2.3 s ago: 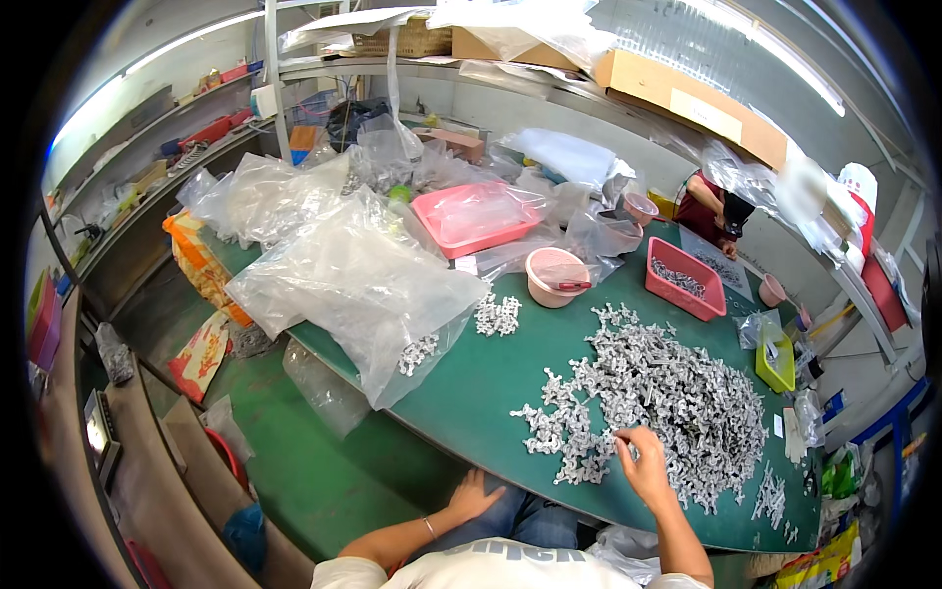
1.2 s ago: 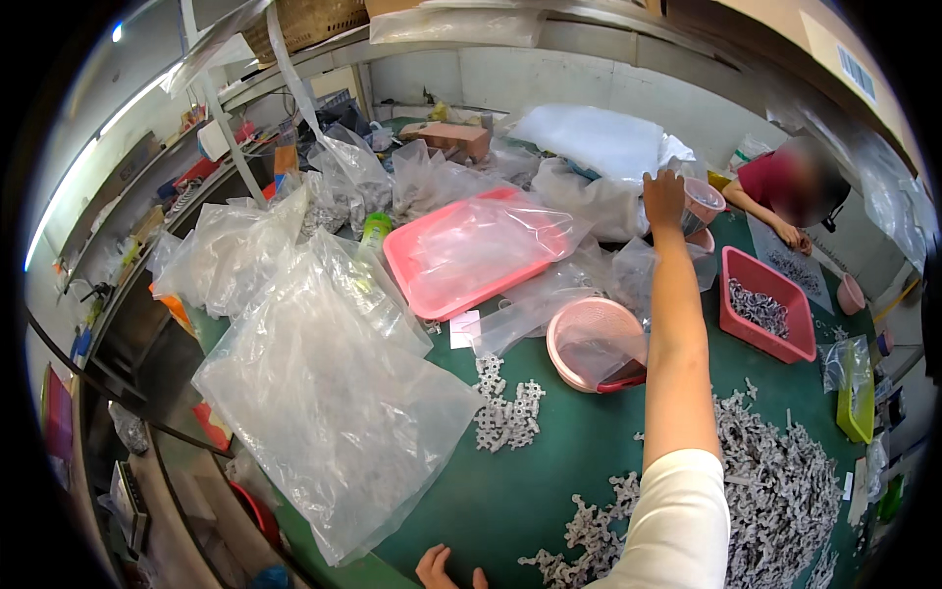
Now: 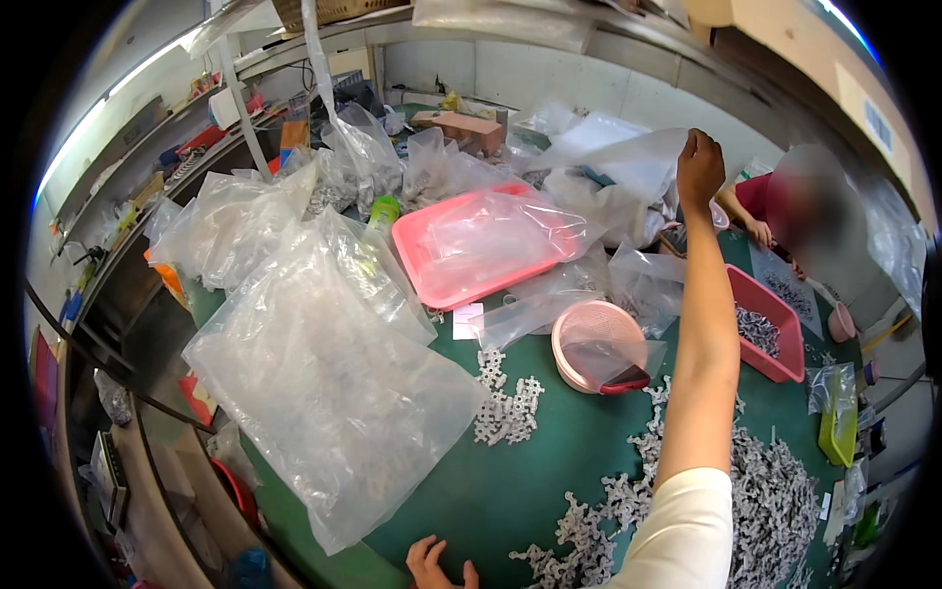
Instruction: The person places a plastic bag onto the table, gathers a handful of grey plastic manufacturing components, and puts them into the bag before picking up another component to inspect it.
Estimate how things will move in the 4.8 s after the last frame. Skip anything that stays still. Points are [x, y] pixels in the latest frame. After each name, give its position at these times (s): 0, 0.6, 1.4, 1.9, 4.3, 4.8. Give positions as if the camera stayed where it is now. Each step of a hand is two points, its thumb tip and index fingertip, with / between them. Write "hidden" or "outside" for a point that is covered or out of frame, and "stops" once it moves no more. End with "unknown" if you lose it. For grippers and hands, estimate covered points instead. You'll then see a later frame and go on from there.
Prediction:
clear plastic bag: [615, 156] [627, 458] outside outside [434, 537] [522, 557]
handful of grey plastic components: [506, 415] [506, 415] [506, 415] hidden hidden [689, 510]
left hand: [466, 563]/[441, 545] [496, 580]/[512, 529] outside outside outside [392, 569]/[405, 564]
right hand: [694, 139]/[693, 138] [734, 575]/[728, 582] outside outside [553, 409]/[560, 413] [709, 466]/[698, 474]

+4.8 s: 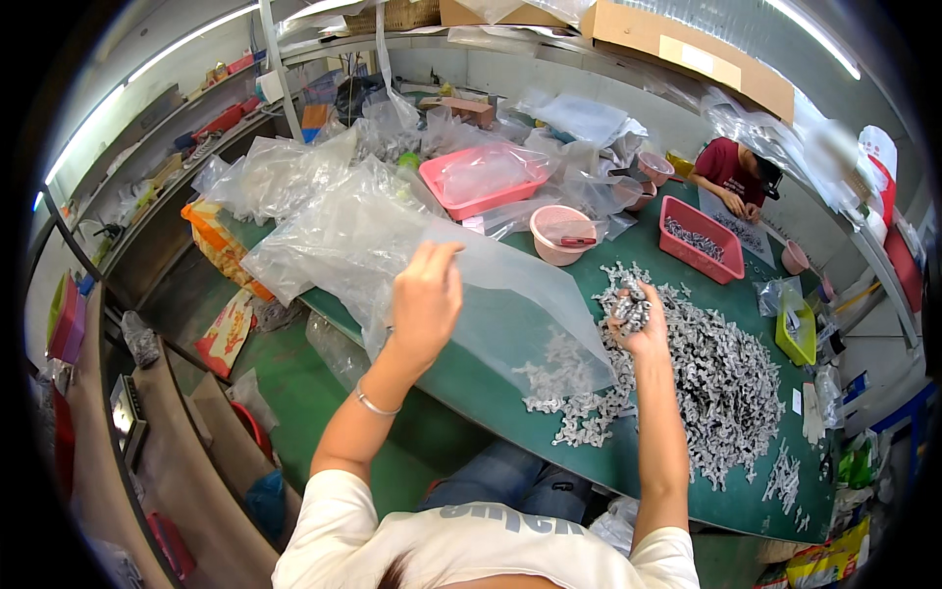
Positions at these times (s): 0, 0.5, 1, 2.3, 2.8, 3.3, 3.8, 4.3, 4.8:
clear plastic bag: [515, 312] [533, 322] [498, 369] [491, 357] [495, 359] [495, 353] [490, 364] [493, 377] [492, 364]
handful of grey plastic components: [630, 308] [578, 355] hidden hidden hidden hidden hidden hidden hidden
handful of grey plastic components: [492, 254] [492, 254] [492, 254] [485, 260] [493, 270] [520, 261] [551, 299] [555, 292] [527, 443]
left hand: [445, 259]/[454, 245] [542, 360]/[557, 349] [474, 415]/[492, 404] [420, 398]/[423, 395] [425, 399]/[426, 400] [426, 400]/[430, 397] [440, 410]/[446, 400] [467, 420]/[467, 404] [478, 387]/[477, 374]
right hand: [639, 281]/[631, 286] [572, 320]/[556, 324] [505, 360]/[503, 340] [471, 271]/[488, 259] [487, 282]/[500, 266] [516, 268]/[517, 256] [546, 287]/[546, 279] [544, 301]/[554, 291] [532, 457]/[514, 430]

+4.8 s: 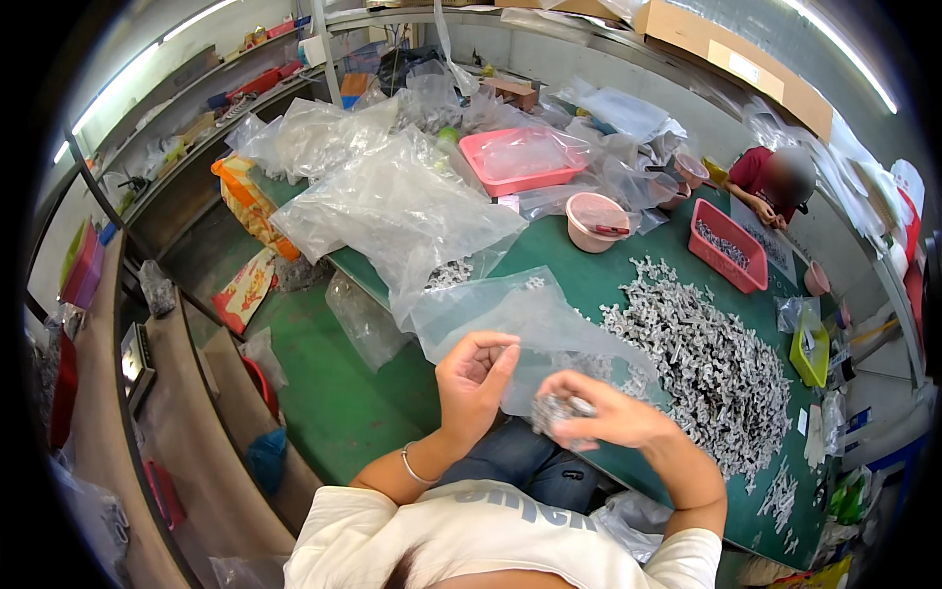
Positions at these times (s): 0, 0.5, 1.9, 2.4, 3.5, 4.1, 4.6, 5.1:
clear plastic bag: [530, 331] [572, 280] [572, 277] [562, 264] [513, 270] [554, 285] stops
left hand: [513, 353]/[514, 340] [569, 256]/[573, 252] [472, 263]/[454, 215] [462, 266]/[449, 227] [477, 207]/[494, 193] [548, 373]/[563, 358] [568, 417]/[583, 404] [577, 407]/[587, 396]
right hand: [557, 431]/[542, 403] [540, 234]/[531, 225] [613, 342]/[621, 279] [621, 267]/[622, 251] [546, 273]/[552, 254] [569, 369]/[567, 343] [621, 398]/[635, 387] [668, 425]/[672, 428]

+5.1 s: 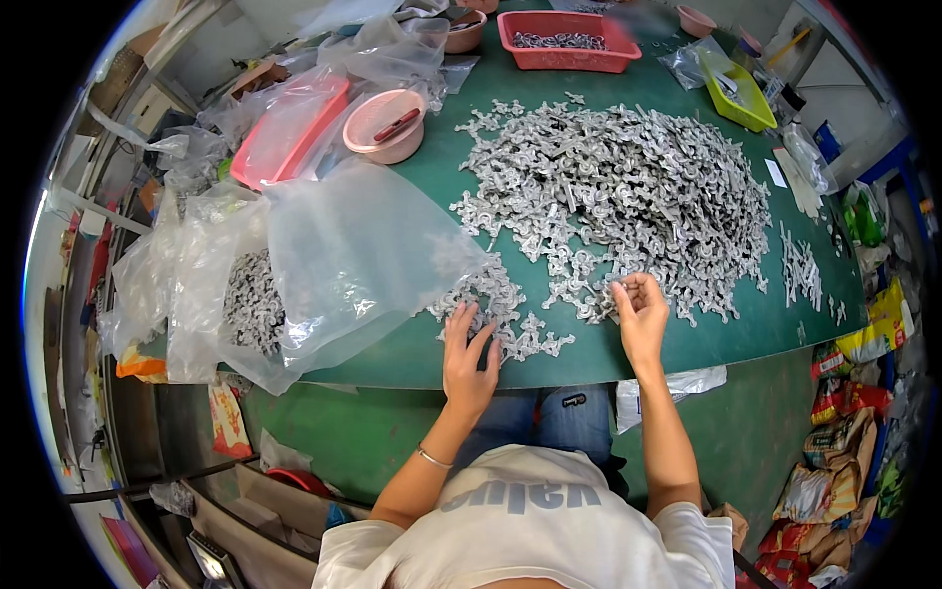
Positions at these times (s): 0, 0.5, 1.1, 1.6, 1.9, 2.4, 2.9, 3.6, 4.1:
clear plastic bag: [364, 258] [364, 258] [364, 258] [349, 258] [349, 256] [351, 273] stops
grey plastic component: [615, 292] [580, 356] [410, 290] [381, 328] [360, 295] hidden hidden hidden hidden
grey plastic component: hidden hidden hidden hidden hidden [530, 317] [537, 310] [541, 385] [551, 395]
left hand: [494, 341]/[494, 324] [580, 386]/[575, 338] [411, 303]/[399, 285] [386, 335]/[372, 319] [363, 302]/[348, 281] [342, 301]/[333, 281] [443, 349]/[420, 321] [513, 394]/[514, 368] [521, 404]/[522, 375]
right hand: [613, 288]/[620, 288] [598, 354]/[596, 337] [577, 373]/[568, 357] [518, 365]/[509, 344] [522, 384]/[514, 368] [531, 329]/[532, 310] [544, 308]/[539, 305] [561, 392]/[557, 365] [568, 404]/[568, 380]

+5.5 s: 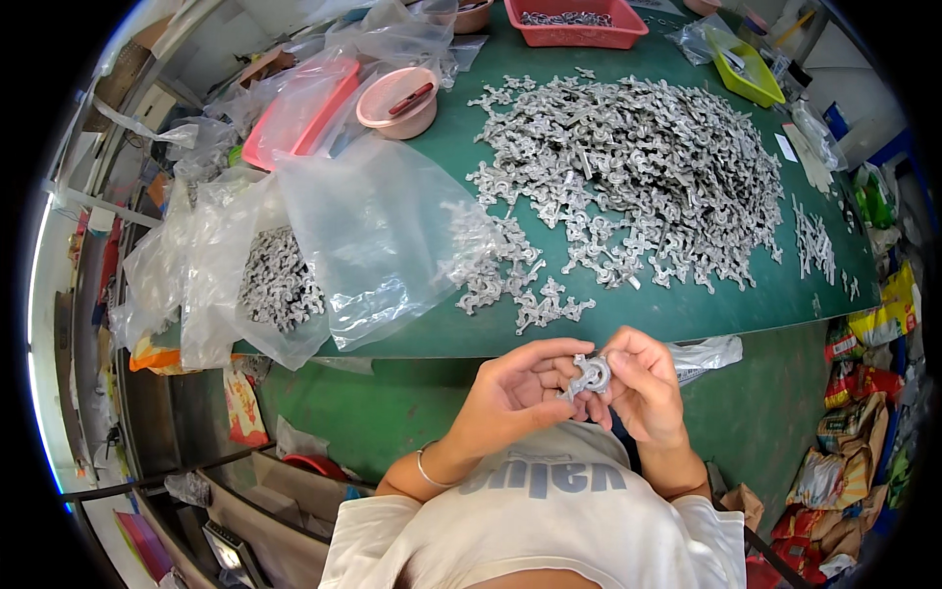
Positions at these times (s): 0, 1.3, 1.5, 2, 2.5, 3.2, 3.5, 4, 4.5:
grey plastic component: [589, 375] [637, 366] [642, 361] [646, 386] [651, 388] [329, 352] [361, 325] [314, 294] hidden
left hand: [573, 406]/[587, 341] [623, 382]/[631, 331] [624, 375]/[634, 328] [612, 367]/[641, 359] [622, 367]/[647, 364] [319, 366]/[325, 352] [355, 334]/[359, 323] [297, 296]/[304, 287] [260, 304]/[251, 299]
right hand: [620, 352]/[607, 364] [640, 408]/[673, 358] [633, 400]/[666, 371] [637, 421]/[671, 390] [636, 426]/[673, 396] [593, 360]/[595, 340] [594, 364]/[599, 341] [631, 299]/[637, 283] [640, 274]/[641, 271]

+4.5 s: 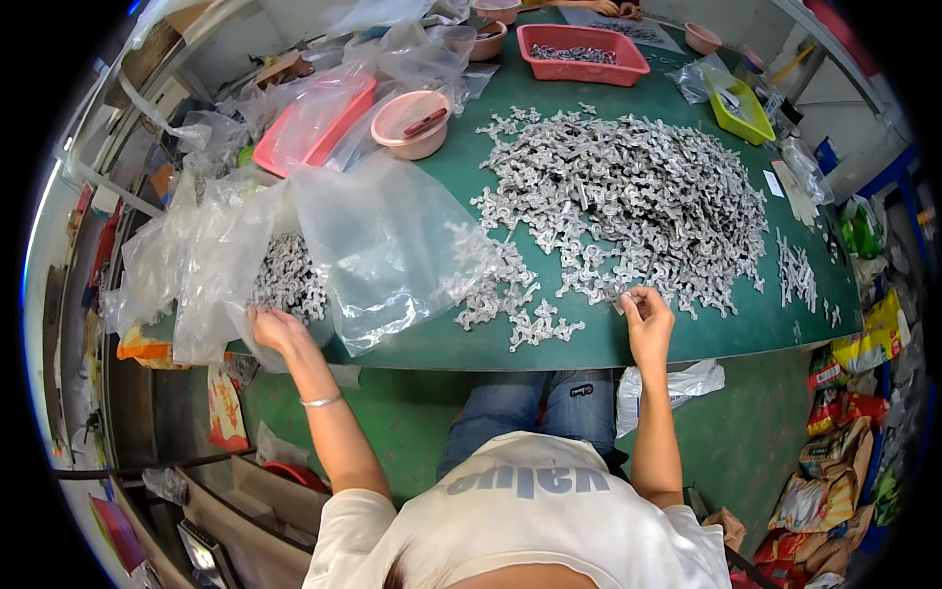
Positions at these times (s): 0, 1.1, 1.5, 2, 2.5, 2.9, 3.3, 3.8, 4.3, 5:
grey plastic component: [624, 300] [577, 378] [580, 373] [540, 369] [554, 376] [534, 369] [533, 374] [529, 372] [543, 381] [531, 381]
grey plastic component: hidden hidden hidden [616, 288] [579, 347] [584, 354] [581, 361] [588, 374] [551, 373] [534, 374]
left hand: [262, 303]/[253, 298] [561, 390]/[572, 358] [564, 388]/[577, 354] [538, 347]/[550, 337] [562, 341]/[582, 336] [573, 375]/[569, 338] [571, 375]/[565, 336] [562, 368]/[576, 363] [550, 348]/[568, 352] [545, 350]/[554, 329]
right hand: [628, 300]/[629, 297] [594, 390]/[599, 380] [590, 393]/[604, 384] [612, 302]/[620, 281] [593, 353]/[593, 338] [591, 373]/[603, 353] [596, 377]/[606, 361] [623, 365]/[613, 381] [591, 354]/[585, 361] [594, 320]/[602, 303]

